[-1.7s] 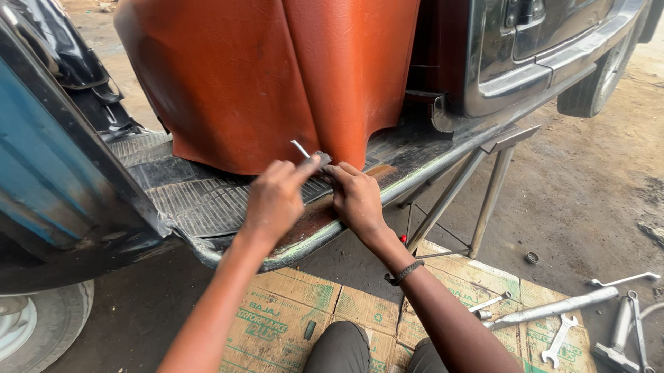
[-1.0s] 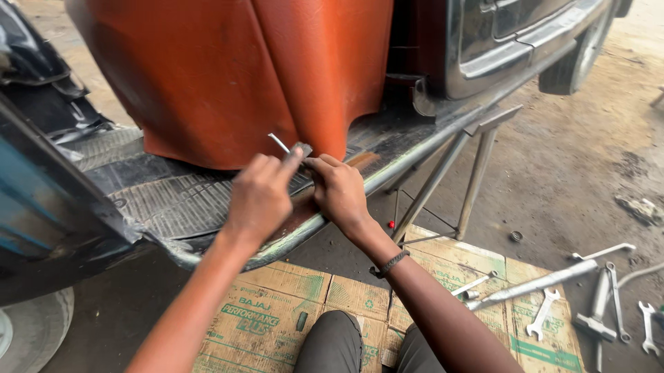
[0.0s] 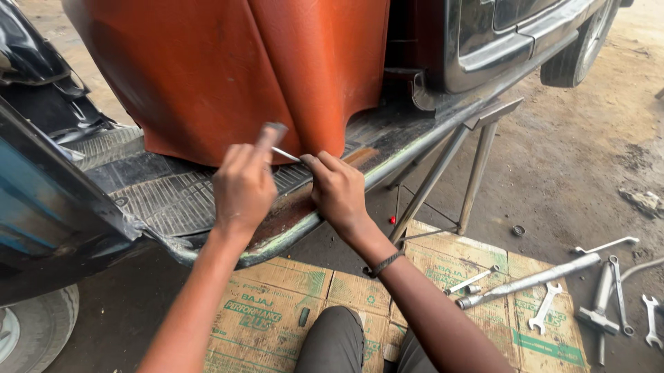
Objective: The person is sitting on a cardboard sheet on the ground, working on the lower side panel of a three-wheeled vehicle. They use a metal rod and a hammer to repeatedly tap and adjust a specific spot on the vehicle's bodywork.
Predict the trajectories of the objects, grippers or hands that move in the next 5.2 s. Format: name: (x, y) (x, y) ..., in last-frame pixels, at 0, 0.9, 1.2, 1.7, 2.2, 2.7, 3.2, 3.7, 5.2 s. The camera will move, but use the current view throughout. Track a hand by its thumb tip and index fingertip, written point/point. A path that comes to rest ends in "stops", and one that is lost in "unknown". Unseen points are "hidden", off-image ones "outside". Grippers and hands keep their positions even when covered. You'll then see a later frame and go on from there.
flat grey metal file: (271, 136) (255, 131) (247, 128) (287, 146) (289, 140) (293, 150) (276, 138) (299, 150) (297, 149)
left hand: (265, 154)/(270, 126) (253, 149)/(250, 121) (248, 145)/(238, 116) (281, 163)/(282, 134) (277, 157)/(284, 133) (282, 170)/(293, 148) (274, 159)/(288, 145) (285, 168)/(303, 141) (279, 170)/(300, 141)
right hand: (317, 172)/(304, 155) (301, 158)/(303, 161) (303, 160)/(307, 162) (304, 159)/(310, 158) stops

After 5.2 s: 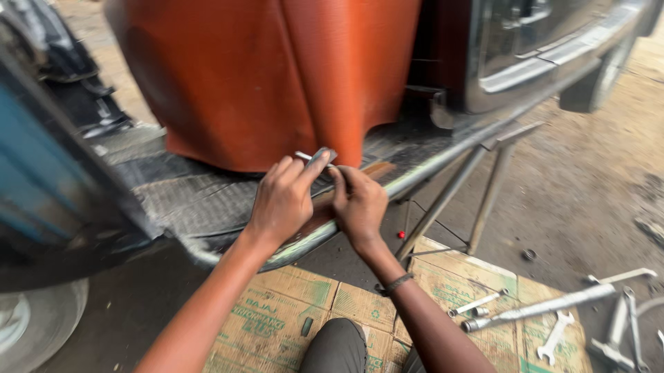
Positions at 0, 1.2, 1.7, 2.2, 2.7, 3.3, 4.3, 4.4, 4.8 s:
flat grey metal file: (324, 159) (300, 143) (310, 150) (304, 141) (312, 151) (306, 148) (320, 160) (311, 152) (319, 163)
left hand: (304, 177)/(327, 151) (294, 153)/(304, 136) (300, 162)/(312, 142) (298, 157)/(308, 137) (304, 163)/(316, 142) (288, 168)/(311, 146) (302, 176)/(329, 153) (294, 167)/(317, 145) (308, 176)/(329, 155)
right hand: (333, 170)/(335, 169) (332, 172)/(335, 165) (333, 171)/(338, 166) (336, 170)/(338, 168) (333, 163)/(338, 168) (335, 157)/(334, 177) (333, 163)/(332, 180) (332, 162)/(332, 180) (328, 168)/(328, 185)

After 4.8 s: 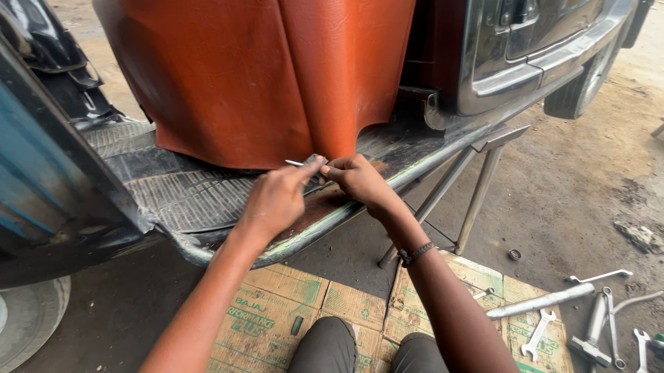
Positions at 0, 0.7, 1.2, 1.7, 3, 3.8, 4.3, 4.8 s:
flat grey metal file: (314, 163) (270, 149) (280, 149) (278, 146) (309, 138) (319, 149) (319, 154) (304, 142)
thin metal rod: (314, 168) (320, 160) (322, 161) (326, 156) (326, 156) (316, 157) (313, 159) (315, 164)
left hand: (303, 176)/(324, 154) (267, 153)/(263, 129) (276, 157)/(276, 132) (273, 156)/(276, 140) (294, 149)/(308, 133) (311, 164)/(325, 151) (309, 165)/(323, 157) (293, 155)/(312, 141)
right hand: (322, 167)/(322, 185) (332, 162)/(331, 180) (332, 162)/(333, 183) (336, 158)/(339, 183) (334, 159)/(344, 179) (324, 162)/(333, 181) stops

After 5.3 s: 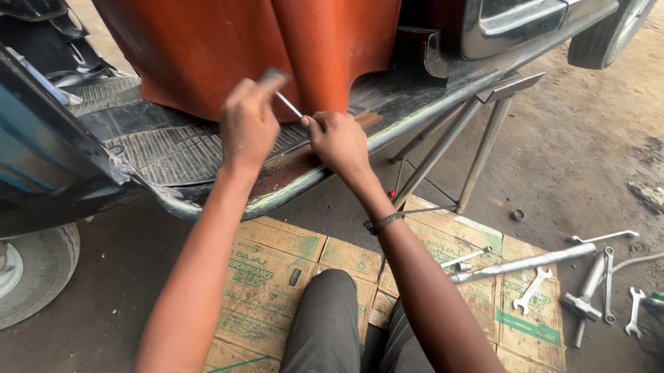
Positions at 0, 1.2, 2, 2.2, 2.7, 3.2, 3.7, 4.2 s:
flat grey metal file: (273, 80) (300, 101) (282, 94) (298, 99) (272, 82) (283, 84) (296, 97) (285, 97)
left hand: (265, 96)/(281, 79) (288, 116)/(305, 98) (275, 102)/(289, 88) (284, 114)/(303, 98) (264, 99)/(279, 78) (279, 98)/(288, 79) (287, 113)/(303, 98) (281, 105)/(290, 80)
right hand: (304, 117)/(313, 132) (302, 115)/(310, 126) (305, 117)/(312, 127) (307, 116)/(311, 122) (301, 114)/(308, 122) (308, 116)/(316, 122) (306, 110)/(312, 115) (307, 119)/(313, 121)

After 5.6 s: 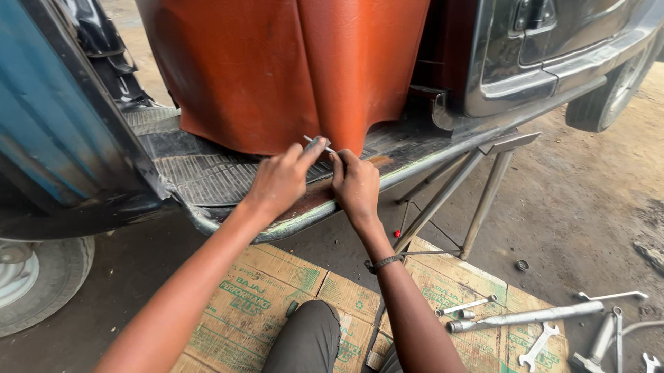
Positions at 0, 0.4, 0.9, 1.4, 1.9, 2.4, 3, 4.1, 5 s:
flat grey metal file: (316, 146) (273, 130) (286, 126) (280, 127) (294, 138) (299, 139) (305, 144) (299, 144) (309, 147)
thin metal rod: (328, 149) (326, 146) (326, 146) (315, 141) (314, 146) (317, 146) (318, 151) stops
left hand: (299, 153)/(316, 138) (280, 136)/(283, 118) (286, 136)/(287, 119) (280, 140)/(282, 121) (293, 146)/(294, 127) (294, 144)/(306, 128) (296, 153)/(304, 137) stops
right hand: (332, 153)/(337, 160) (334, 154)/(339, 161) (334, 154)/(338, 157) (324, 146)/(330, 151) (322, 151)/(326, 154) stops

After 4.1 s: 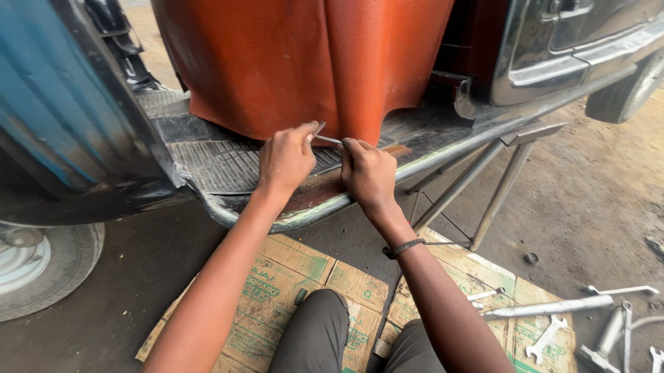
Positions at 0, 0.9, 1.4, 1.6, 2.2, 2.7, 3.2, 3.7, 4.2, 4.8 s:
flat grey metal file: (316, 130) (327, 134) (338, 141) (320, 133) (329, 131) (324, 128) (328, 127) (332, 132) (319, 124) (320, 126)
left hand: (313, 136)/(326, 125) (316, 137)/(326, 125) (322, 146)/(334, 133) (319, 142)/(332, 127) (316, 136)/(326, 123) (309, 140)/(323, 116) (311, 138)/(329, 117) (325, 141)/(333, 121) (316, 137)/(323, 119) (320, 141)/(328, 122)
right hand: (342, 146)/(344, 144) (341, 145)/(343, 141) (342, 145)/(345, 142) (343, 144)/(347, 140) (343, 144)/(346, 143) (329, 154)/(345, 146) (329, 150)/(337, 144) (334, 150)/(339, 154) stops

